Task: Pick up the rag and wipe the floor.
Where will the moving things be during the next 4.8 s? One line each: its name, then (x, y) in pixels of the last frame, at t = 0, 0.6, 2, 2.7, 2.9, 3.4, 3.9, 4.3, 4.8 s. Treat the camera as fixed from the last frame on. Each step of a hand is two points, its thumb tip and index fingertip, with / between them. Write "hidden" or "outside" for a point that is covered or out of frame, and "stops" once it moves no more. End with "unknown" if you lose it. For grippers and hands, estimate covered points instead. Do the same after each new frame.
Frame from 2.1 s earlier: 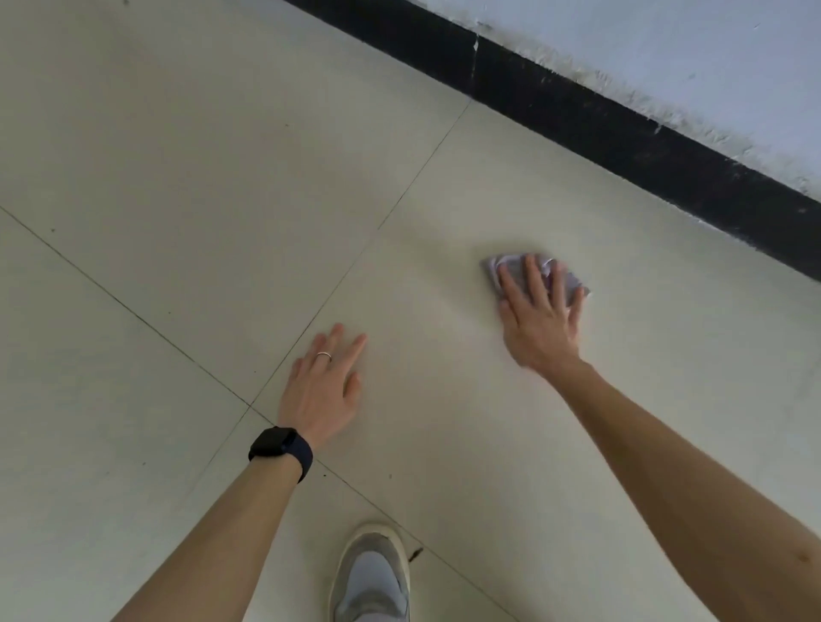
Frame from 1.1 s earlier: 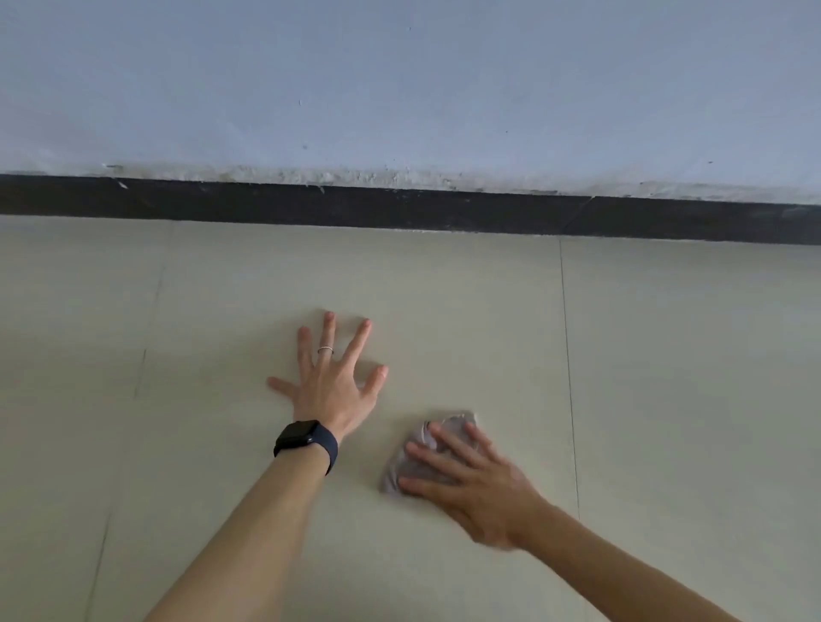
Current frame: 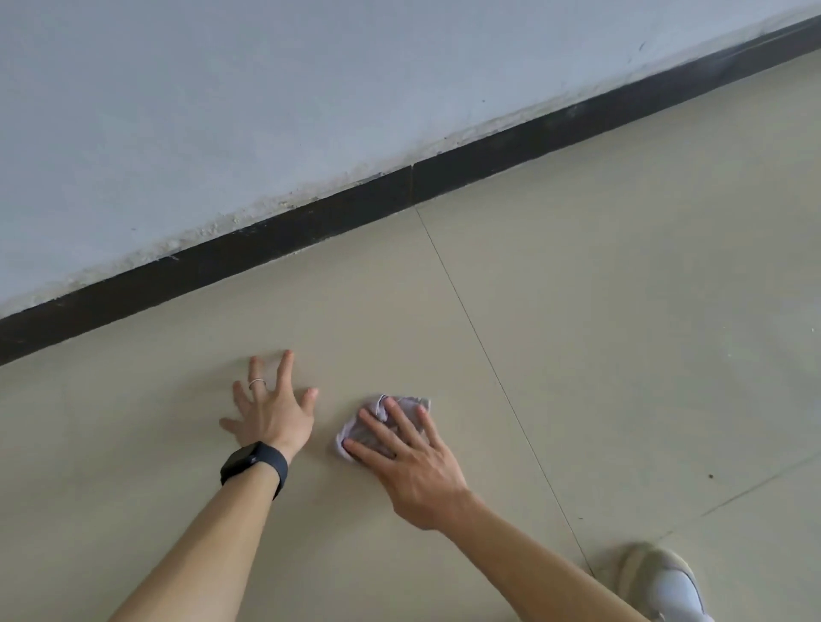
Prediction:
small gray rag: (382, 427) (453, 508) (630, 329) (680, 234) (679, 235) (493, 215) (589, 218) (657, 238) (773, 288)
left hand: (313, 386)/(288, 352) (413, 430)/(390, 371) (498, 378)/(482, 340) (504, 382)/(479, 333) (508, 330)/(478, 289) (503, 300)/(459, 250) (501, 297)/(458, 249) (504, 298)/(457, 251) (505, 299)/(475, 249)
right hand: (389, 474)/(349, 438) (450, 558)/(421, 516) (607, 350)/(600, 318) (655, 251)/(649, 222) (650, 255)/(646, 223) (486, 245)/(464, 218) (565, 245)/(560, 210) (630, 257)/(630, 226) (741, 301)/(740, 273)

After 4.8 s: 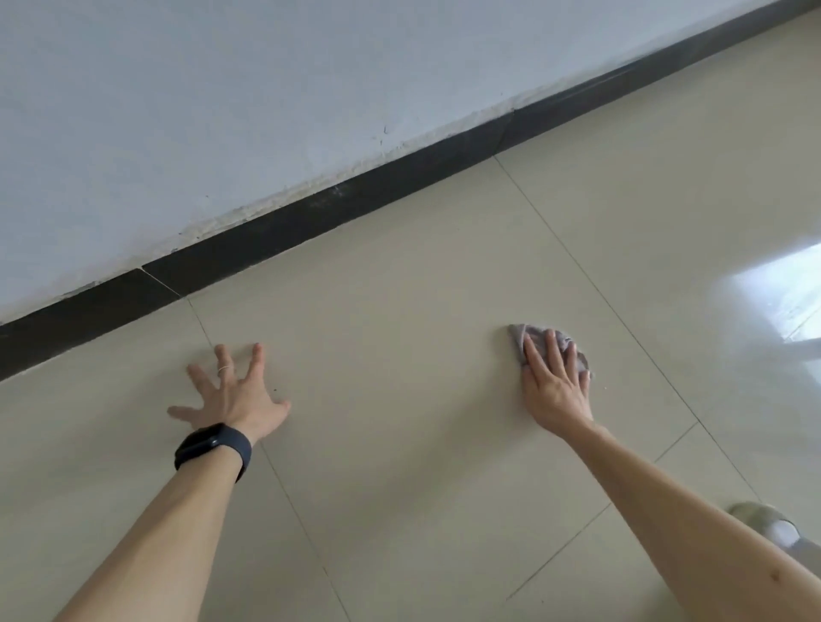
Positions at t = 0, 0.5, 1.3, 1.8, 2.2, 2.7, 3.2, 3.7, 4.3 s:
small gray rag: (550, 350) (601, 430) (649, 327) (603, 234) (462, 253) (415, 227) (614, 201) (742, 264) (789, 308)
left hand: (292, 396)/(257, 343) (480, 385)/(459, 340) (488, 384)/(462, 334) (486, 362)/(442, 308) (489, 344)/(430, 302) (488, 344)/(431, 301) (474, 327)/(432, 301) (589, 301)/(560, 273) (670, 306)/(654, 270)
right hand: (526, 365)/(526, 336) (584, 458)/(575, 421) (622, 339)/(619, 308) (584, 255)/(578, 223) (471, 281)/(441, 260) (415, 257)/(387, 237) (599, 220)/(590, 198) (720, 278)/(715, 255) (775, 326)/(764, 300)

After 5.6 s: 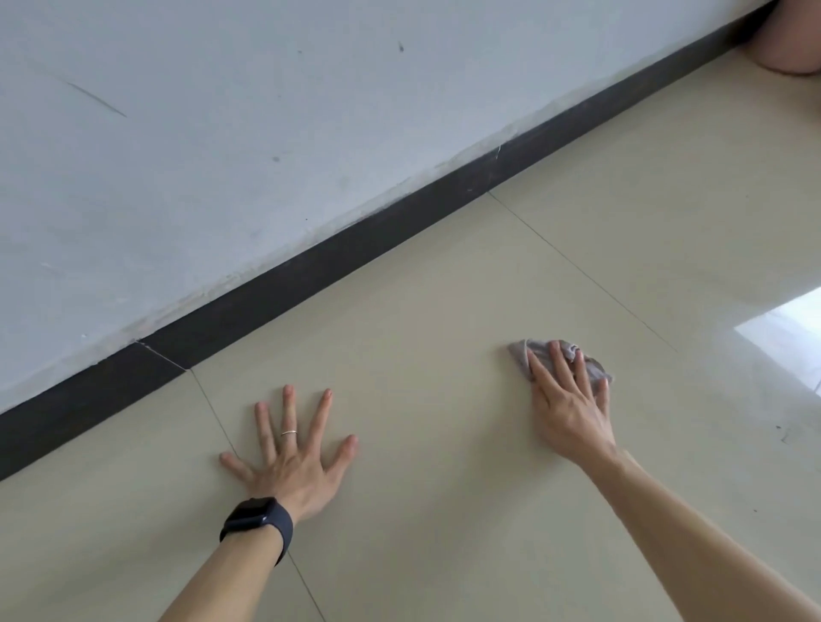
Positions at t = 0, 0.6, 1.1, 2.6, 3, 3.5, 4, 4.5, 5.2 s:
small gray rag: (562, 364) (412, 438) (400, 414) (450, 245) (440, 259) (515, 248) (625, 316) (761, 378) (671, 325)
left hand: (351, 434)/(324, 390) (343, 427)/(317, 387) (289, 429)/(265, 388) (301, 392)/(264, 384) (468, 356)/(417, 316) (471, 353)/(419, 312) (469, 353)/(445, 314) (581, 405)/(553, 357) (571, 323)/(530, 275)
right hand: (542, 385)/(534, 348) (415, 486)/(371, 434) (381, 459)/(359, 411) (451, 272)/(428, 240) (436, 285)/(413, 266) (509, 272)/(489, 245) (621, 350)/(597, 307) (742, 405)/(729, 361) (680, 362)/(646, 318)

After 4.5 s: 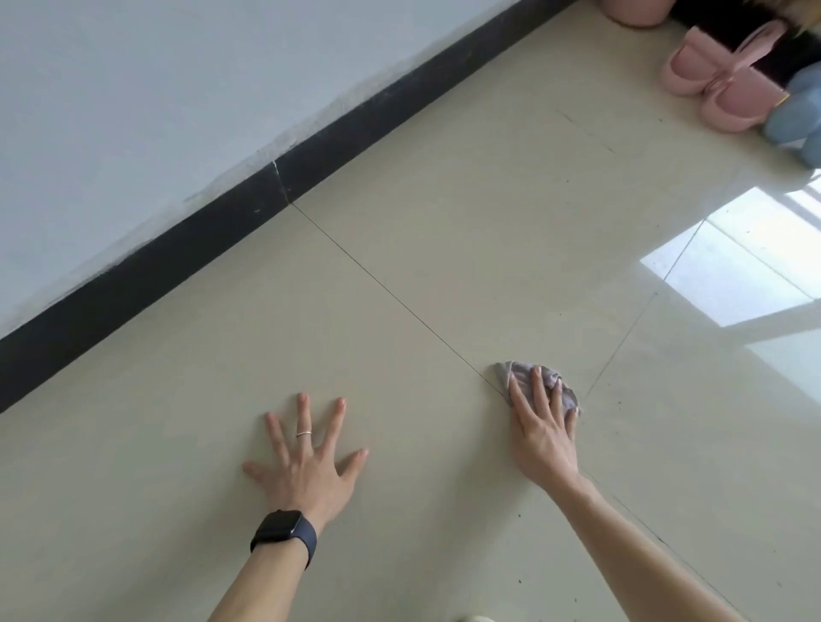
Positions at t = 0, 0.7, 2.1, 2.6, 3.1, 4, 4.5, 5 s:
small gray rag: (538, 389) (460, 345) (409, 189) (398, 356) outside hidden hidden hidden
left hand: (364, 446)/(337, 400) (362, 357)/(323, 307) (362, 322)/(322, 291) (339, 363)/(323, 327) outside unknown
right hand: (522, 416)/(514, 374) (470, 380)/(432, 344) (399, 209)/(385, 186) (410, 398)/(368, 354) outside unknown

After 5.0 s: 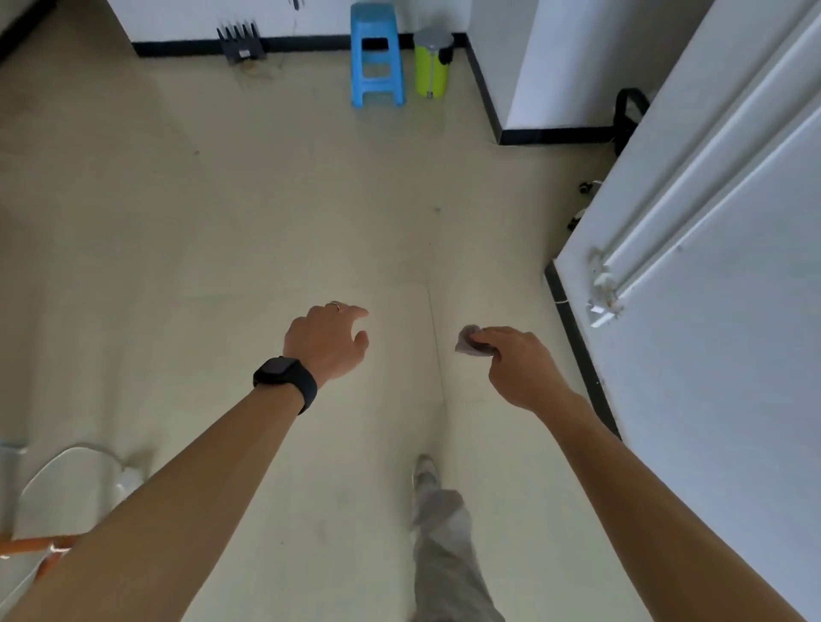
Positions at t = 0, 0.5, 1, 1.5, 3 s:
small gray rag: (473, 341) (374, 90) (349, 0) outside outside
left hand: (362, 328)/(366, 307) (290, 79)/(294, 72) outside outside outside
right hand: (506, 359)/(471, 335) (398, 96)/(370, 88) (365, 4)/outside outside outside

